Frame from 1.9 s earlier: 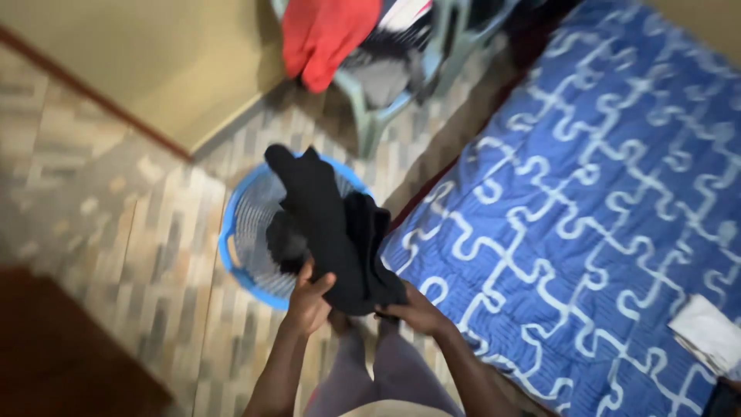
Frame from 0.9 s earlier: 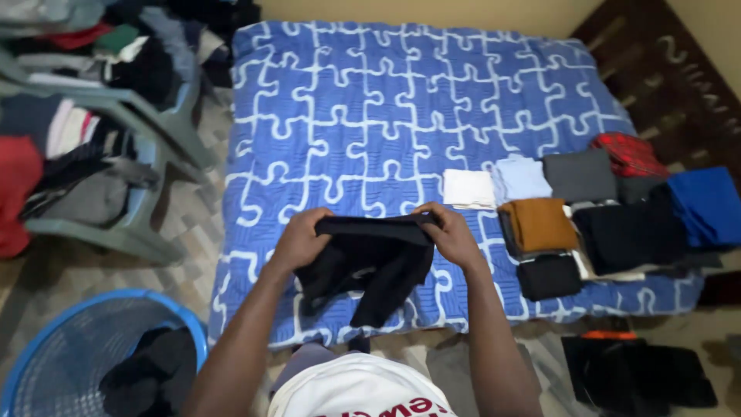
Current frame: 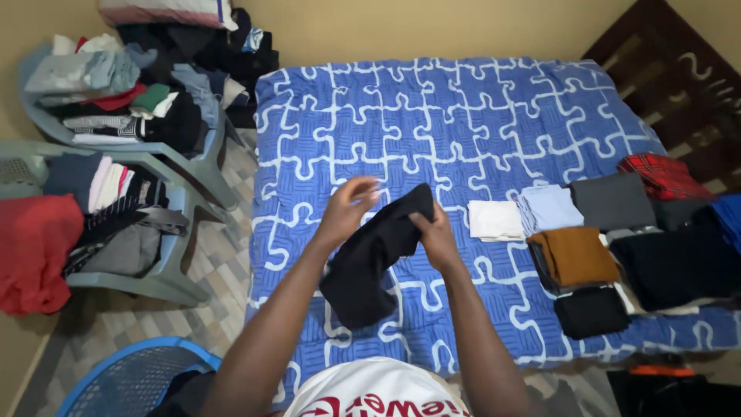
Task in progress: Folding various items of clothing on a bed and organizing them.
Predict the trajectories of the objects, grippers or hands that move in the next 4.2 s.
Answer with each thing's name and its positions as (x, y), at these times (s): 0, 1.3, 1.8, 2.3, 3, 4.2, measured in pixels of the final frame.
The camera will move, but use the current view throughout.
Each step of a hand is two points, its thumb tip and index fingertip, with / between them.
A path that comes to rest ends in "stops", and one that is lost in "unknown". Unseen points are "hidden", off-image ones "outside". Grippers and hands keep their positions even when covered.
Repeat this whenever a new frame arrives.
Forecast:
black sweater vest with crest: (373, 255) (370, 257) (373, 254) (398, 271) (354, 262) (364, 271)
left hand: (377, 196)/(374, 183) (334, 209)/(314, 208) (366, 232)/(361, 186) (359, 275)/(376, 266) (304, 280)/(323, 275) (334, 262)/(328, 255)
right hand: (408, 215)/(409, 199) (421, 210)/(435, 187) (409, 236)/(402, 236) (431, 244)/(424, 241) (412, 230)/(384, 233) (398, 252)/(396, 251)

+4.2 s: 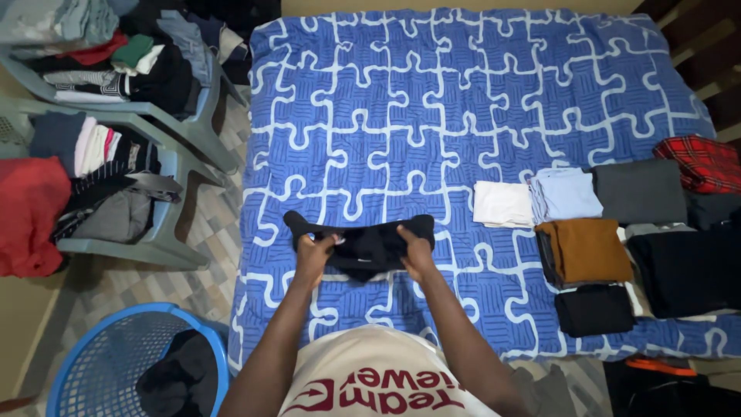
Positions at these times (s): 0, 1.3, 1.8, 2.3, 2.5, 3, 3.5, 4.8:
black sweater vest with crest: (364, 247) (405, 215) (323, 231) (354, 172) (356, 210) (315, 230) (338, 197) (342, 229)
left hand: (333, 236)/(327, 229) (381, 222)/(380, 193) (337, 179)/(332, 166) (289, 162)/(286, 153) (300, 192)/(300, 160) (295, 183)/(301, 157) (313, 185)/(292, 154) (319, 212)/(322, 185)
right hand: (400, 228)/(398, 227) (369, 234)/(382, 204) (370, 254)/(376, 239) (427, 164)/(419, 160) (413, 212)/(402, 196) (374, 246)/(359, 250) (380, 209)/(358, 214) (384, 204)/(376, 203)

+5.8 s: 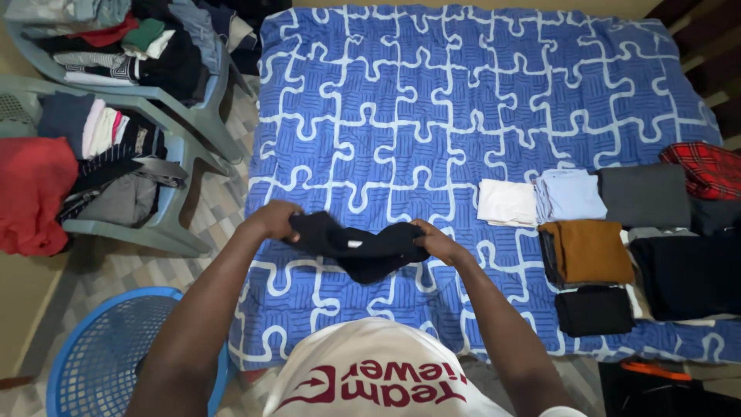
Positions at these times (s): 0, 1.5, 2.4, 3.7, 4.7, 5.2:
black sweater vest with crest: (361, 248) (359, 235) (363, 246) (374, 183) (358, 237) (369, 244)
left hand: (295, 239)/(301, 214) (312, 199)/(314, 187) (299, 243)/(304, 240) (291, 152)/(298, 145) (290, 124)/(280, 123) (329, 310)/(310, 302)
right hand: (413, 243)/(407, 231) (422, 256)/(414, 236) (431, 255)/(426, 246) (465, 168)/(459, 157) (460, 153)/(461, 144) (414, 302)/(432, 292)

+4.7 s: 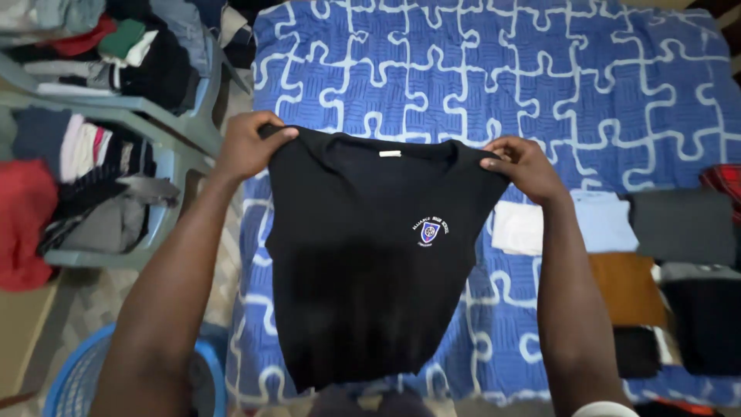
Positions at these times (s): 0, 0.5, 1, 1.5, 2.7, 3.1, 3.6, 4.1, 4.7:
black sweater vest with crest: (368, 255) (375, 237) (379, 244) (378, 272) (370, 245) (366, 259) (389, 264) (395, 262) (397, 271)
left hand: (294, 131)/(282, 129) (335, 305)/(315, 297) (320, 325)/(317, 333) (312, 369)/(307, 374) (371, 340)/(365, 308) (390, 347)/(387, 316) (413, 360)/(415, 325) (401, 344)/(401, 336) (390, 361)/(378, 342)
right hand: (483, 162)/(485, 151) (421, 299)/(439, 289) (435, 331)/(438, 335) (443, 370)/(447, 374) (316, 230)/(322, 199) (339, 210)/(342, 194) (396, 203)/(395, 198) (418, 235)/(431, 228) (428, 301)/(437, 301)

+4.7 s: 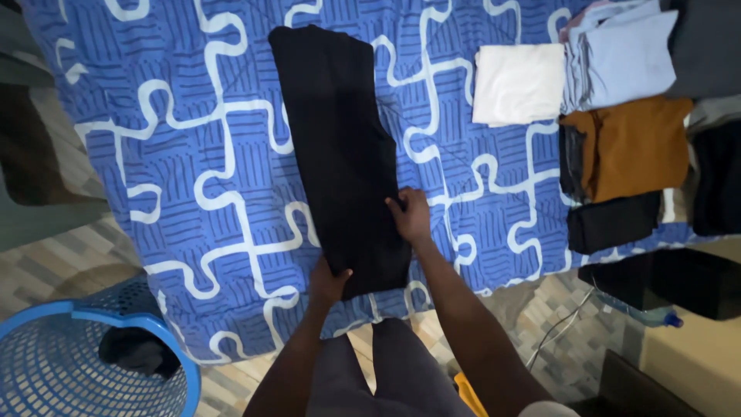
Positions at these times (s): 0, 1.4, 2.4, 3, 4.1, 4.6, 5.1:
black sweater vest with crest: (343, 160) (350, 169) (339, 171) (344, 164) (339, 198) (333, 164) (341, 232)
left hand: (350, 271)/(333, 251) (325, 202)/(316, 222) (331, 243)/(314, 238) (327, 256)/(307, 239) (319, 266)/(318, 267) (303, 193)/(293, 190) (320, 272)/(315, 264)
right hand: (388, 200)/(401, 197) (341, 64)/(357, 42) (383, 255)/(384, 244) (397, 241)/(407, 217) (384, 255)/(389, 235) (378, 182)/(385, 162) (382, 257)/(381, 243)

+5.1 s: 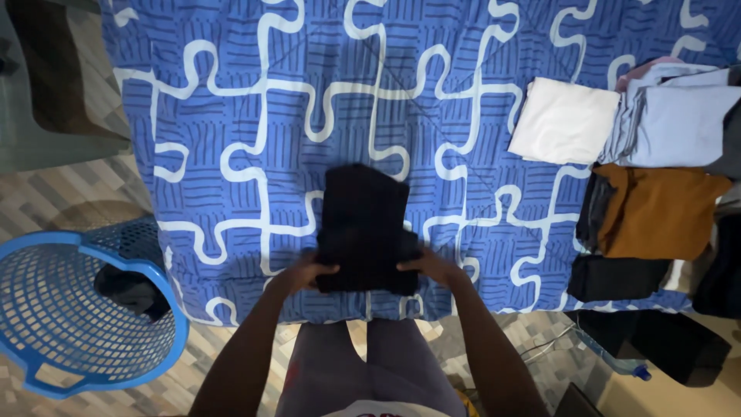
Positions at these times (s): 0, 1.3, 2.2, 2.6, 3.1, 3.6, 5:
black sweater vest with crest: (365, 229) (365, 207) (350, 382) (358, 390) outside (464, 392) (688, 197)
left hand: (336, 264)/(332, 254) (335, 207)/(339, 205) (303, 396)/(312, 340) outside/(292, 367) outside/(304, 391) outside/(415, 370) (664, 228)/(693, 188)
right hand: (401, 264)/(402, 249) (399, 206)/(411, 191) (434, 353)/(415, 305) (478, 346)/(467, 324) outside/(521, 382) outside/(508, 370) (687, 233)/(689, 225)

